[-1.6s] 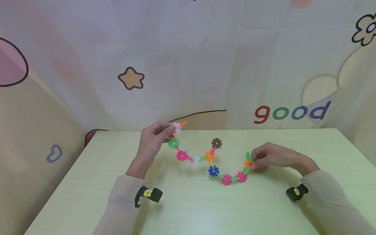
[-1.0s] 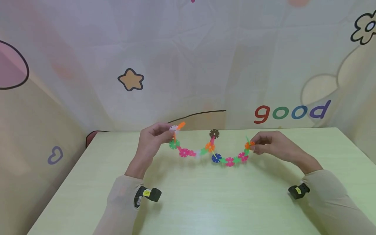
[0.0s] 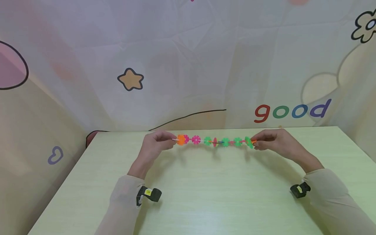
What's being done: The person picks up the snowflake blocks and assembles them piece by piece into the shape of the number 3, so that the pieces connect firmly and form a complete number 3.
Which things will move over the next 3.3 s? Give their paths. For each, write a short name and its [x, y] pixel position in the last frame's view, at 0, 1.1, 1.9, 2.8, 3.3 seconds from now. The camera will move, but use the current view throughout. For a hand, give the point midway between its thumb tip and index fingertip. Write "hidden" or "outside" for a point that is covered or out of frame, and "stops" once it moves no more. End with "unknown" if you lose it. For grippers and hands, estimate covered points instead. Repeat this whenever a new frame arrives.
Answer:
multicolored snowflake block chain: [214, 142] [214, 147] [214, 147] [218, 152] [218, 154]
orange snowflake block: [182, 140] [183, 159] hidden [179, 148] [187, 141]
left hand: [179, 138] [180, 149] [183, 154] [185, 145] [191, 140]
right hand: [251, 141] [250, 151] [237, 135] [243, 149] [242, 162]

